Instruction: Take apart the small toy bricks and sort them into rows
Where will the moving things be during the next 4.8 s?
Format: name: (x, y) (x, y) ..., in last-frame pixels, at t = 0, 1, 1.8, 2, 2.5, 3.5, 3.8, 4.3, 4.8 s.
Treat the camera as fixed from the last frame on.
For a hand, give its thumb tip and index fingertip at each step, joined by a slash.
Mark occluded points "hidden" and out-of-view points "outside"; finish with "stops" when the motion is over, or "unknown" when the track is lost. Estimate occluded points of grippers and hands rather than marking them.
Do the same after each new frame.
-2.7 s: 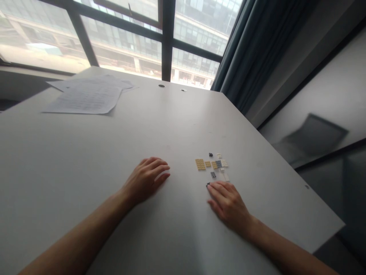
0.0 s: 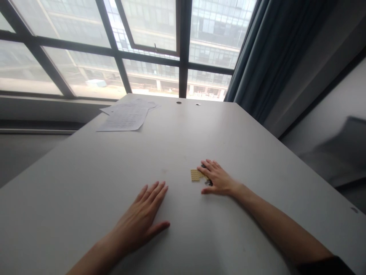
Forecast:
black angular toy brick: (209, 183) (178, 204) hidden hidden hidden hidden hidden (134, 178) (134, 177)
pile of tan, gray and white toy bricks: (201, 175) (160, 182) (135, 181) (121, 181) (129, 186) (132, 178) (130, 179) (130, 178) (120, 179)
left hand: (167, 222)/(170, 188) (167, 197)/(160, 170) (139, 186)/(139, 171) (117, 186)/(115, 167) (133, 194)/(131, 172) (137, 180)/(132, 167) (137, 180)/(134, 168) (139, 182)/(130, 167) (87, 170)/(95, 165)
right hand: (201, 194)/(197, 168) (164, 190)/(164, 167) (133, 192)/(138, 170) (118, 198)/(125, 167) (138, 186)/(138, 172) (138, 181)/(136, 173) (139, 181)/(135, 175) (139, 184)/(136, 183) (183, 189)/(177, 186)

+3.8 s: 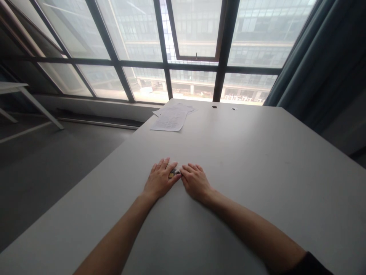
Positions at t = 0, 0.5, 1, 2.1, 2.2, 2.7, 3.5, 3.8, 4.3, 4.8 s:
black angular toy brick: hidden (177, 173) (178, 172) (178, 172) (178, 172) (179, 172) (231, 184) hidden hidden hidden
small black square brick: hidden hidden (165, 165) (165, 165) (165, 165) (186, 167) (226, 170) (226, 168) (226, 164) (226, 164)
pile of tan, gray and white toy bricks: (174, 173) (174, 172) (167, 171) (167, 171) (167, 171) (171, 168) (227, 177) (222, 175) (225, 169) (235, 171)
left hand: (180, 175)/(177, 163) (181, 177)/(174, 162) (149, 159)/(152, 156) (211, 256)/(221, 205) unknown
right hand: (182, 176)/(178, 170) (182, 179)/(179, 177) (223, 195)/(217, 190) outside/(240, 216) outside/(241, 217) (257, 242)/(257, 243) (224, 200)/(234, 172) (214, 185)/(219, 162) (219, 183)/(218, 167) (228, 179)/(225, 172)

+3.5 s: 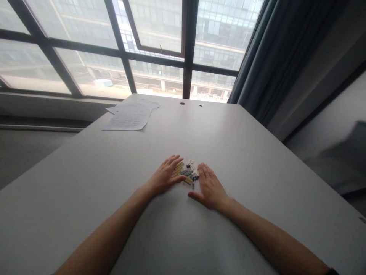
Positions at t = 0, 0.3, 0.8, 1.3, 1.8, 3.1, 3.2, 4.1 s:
long tan toy plate: hidden hidden hidden (170, 163) (183, 183) (184, 193) stops
pile of tan, gray and white toy bricks: (188, 172) (182, 171) (182, 165) (187, 166) stops
left hand: (185, 177)/(183, 159) (174, 179)/(177, 166) (175, 169)/(178, 161) (168, 165)/(168, 165) (178, 184)/(179, 185) (187, 199)/(187, 182) (187, 198)/(186, 183) (189, 204)/(186, 184)
right hand: (188, 195)/(198, 166) (178, 182)/(184, 159) (183, 179)/(182, 164) (190, 174)/(187, 168) (189, 181)/(186, 186) (186, 189)/(190, 180) (186, 189)/(188, 181) (187, 188)/(180, 189)

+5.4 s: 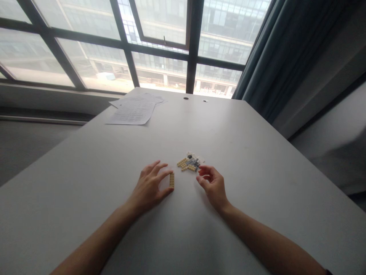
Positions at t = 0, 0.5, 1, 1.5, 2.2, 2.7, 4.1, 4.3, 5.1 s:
long tan toy plate: (181, 163) (181, 163) (180, 163) (179, 170) (178, 177) (178, 178) (177, 182) stops
left hand: (173, 186)/(174, 172) (171, 187)/(173, 175) (172, 188)/(173, 174) (172, 177)/(173, 170) (180, 183)/(178, 183) (181, 183)/(181, 185) (172, 188)/(173, 176) (172, 189)/(173, 176) (173, 188)/(173, 172)
right hand: (198, 176)/(199, 168) (187, 169)/(191, 159) (178, 163)/(186, 157) (179, 175)/(181, 164) (179, 185)/(180, 173) (180, 185)/(178, 174) (176, 190)/(177, 176) (175, 192)/(177, 177) (180, 167)/(185, 160)

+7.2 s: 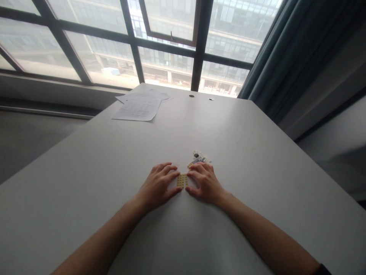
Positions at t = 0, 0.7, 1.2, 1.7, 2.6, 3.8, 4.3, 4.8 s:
short tan toy plate: (197, 166) (197, 166) (197, 166) (197, 166) (197, 170) (193, 180) stops
left hand: (180, 188)/(181, 175) (180, 187)/(183, 174) (180, 187)/(182, 170) (179, 185)/(181, 171) (179, 185)/(182, 173) (180, 188)/(183, 175) (181, 189)/(184, 176) (190, 204)/(195, 185)
right hand: (186, 188)/(186, 175) (186, 189)/(185, 174) (188, 181)/(189, 167) (200, 169)/(197, 165) (199, 174)/(196, 167) (195, 186)/(191, 176) (204, 168)/(202, 163) (204, 167)/(206, 165)

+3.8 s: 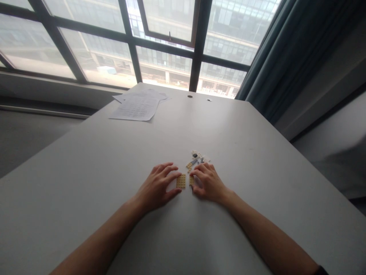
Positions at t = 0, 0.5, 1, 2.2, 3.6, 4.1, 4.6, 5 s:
dark gray toy brick: hidden (207, 166) (207, 167) (213, 156) (194, 181) stops
left hand: (179, 189)/(182, 176) (180, 189)/(183, 176) (189, 204)/(194, 185) (189, 203)/(194, 186) (184, 187)/(186, 176) stops
right hand: (194, 187)/(190, 177) (203, 168)/(201, 163) (203, 168)/(205, 165) (217, 155)/(212, 158) (209, 167)/(208, 160) (205, 169)/(202, 169) (205, 175)/(205, 176) (205, 174)/(204, 175)

